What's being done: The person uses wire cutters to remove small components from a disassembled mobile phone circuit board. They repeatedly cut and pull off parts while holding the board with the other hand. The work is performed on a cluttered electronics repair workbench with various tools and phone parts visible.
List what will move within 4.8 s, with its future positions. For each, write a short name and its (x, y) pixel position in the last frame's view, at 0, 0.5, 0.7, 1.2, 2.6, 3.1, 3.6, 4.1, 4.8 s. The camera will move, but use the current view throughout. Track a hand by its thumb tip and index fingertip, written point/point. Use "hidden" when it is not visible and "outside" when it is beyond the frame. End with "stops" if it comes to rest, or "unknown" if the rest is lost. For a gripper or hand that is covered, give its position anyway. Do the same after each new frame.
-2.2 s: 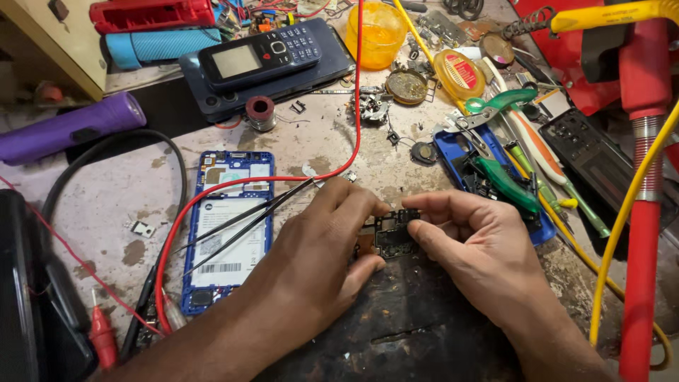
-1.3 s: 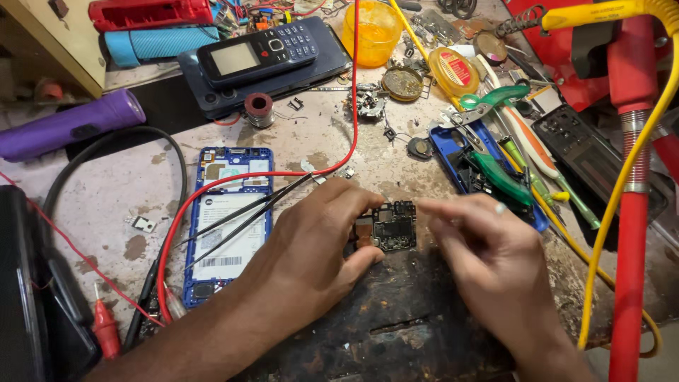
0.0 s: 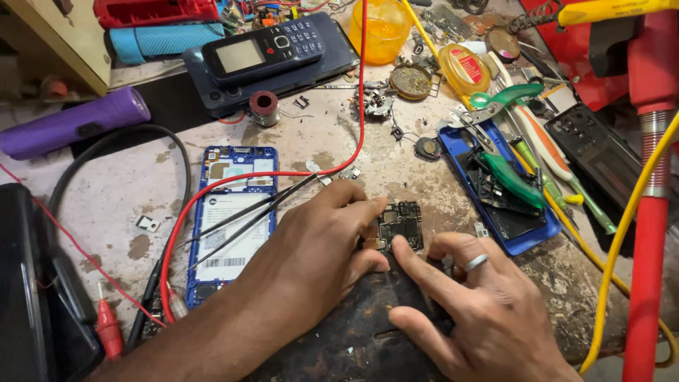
right hand: (400, 310)/(406, 248) (396, 252)/(437, 198) (397, 246)/(418, 193) (384, 231)/(423, 170) (405, 301)/(421, 214) (388, 358)/(401, 240) (396, 344)/(413, 239) (425, 286)/(424, 235) (475, 236)/(479, 224)

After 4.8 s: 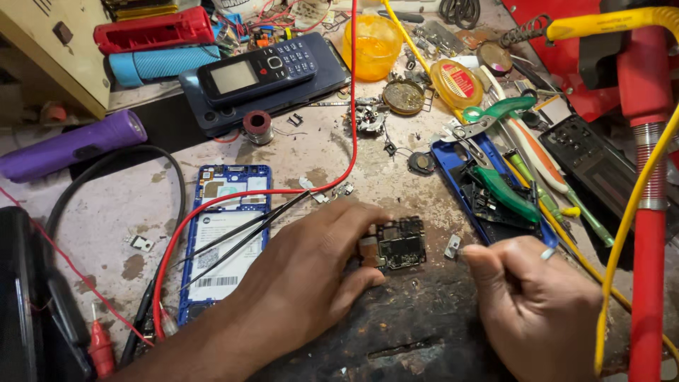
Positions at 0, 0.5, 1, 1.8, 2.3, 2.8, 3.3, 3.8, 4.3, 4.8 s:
small black phone circuit board: (394, 244) (408, 245) (412, 251) (410, 248) (405, 249) (406, 249) (423, 232) (429, 229) (404, 250) (402, 248)
left hand: (378, 280)/(383, 221) (385, 252)/(401, 212) (371, 277)/(373, 261) (358, 284)/(362, 263) (353, 285)/(362, 264) (355, 278)/(366, 260) (365, 264)/(379, 244) (350, 247)/(365, 224) (398, 301)/(373, 222) (383, 299)/(371, 227)
right hand: (469, 251)/(472, 239) (441, 259)/(441, 228) (438, 289)/(439, 281) (441, 287)/(434, 276) (435, 281)/(434, 272) (435, 279)/(434, 271) (449, 265)/(454, 258) (452, 258)/(455, 249) (429, 284)/(434, 273) (430, 289)/(429, 277)

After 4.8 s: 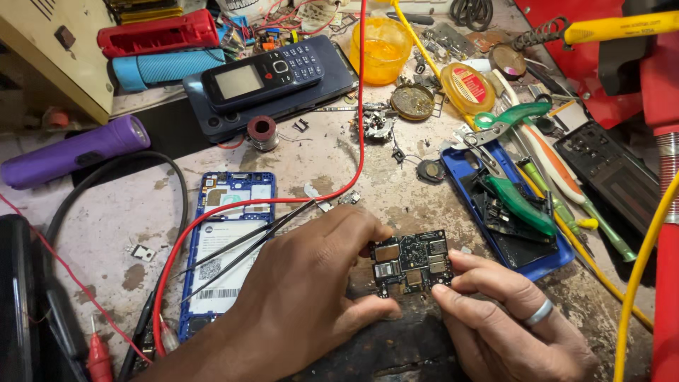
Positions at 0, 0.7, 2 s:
small black phone circuit board: (411, 262) (416, 244) (401, 236)
left hand: (390, 315)/(378, 241) (386, 248)/(396, 214) (380, 227)/(388, 191)
right hand: (439, 305)/(438, 293) (458, 259)/(457, 235) (425, 277)/(413, 234)

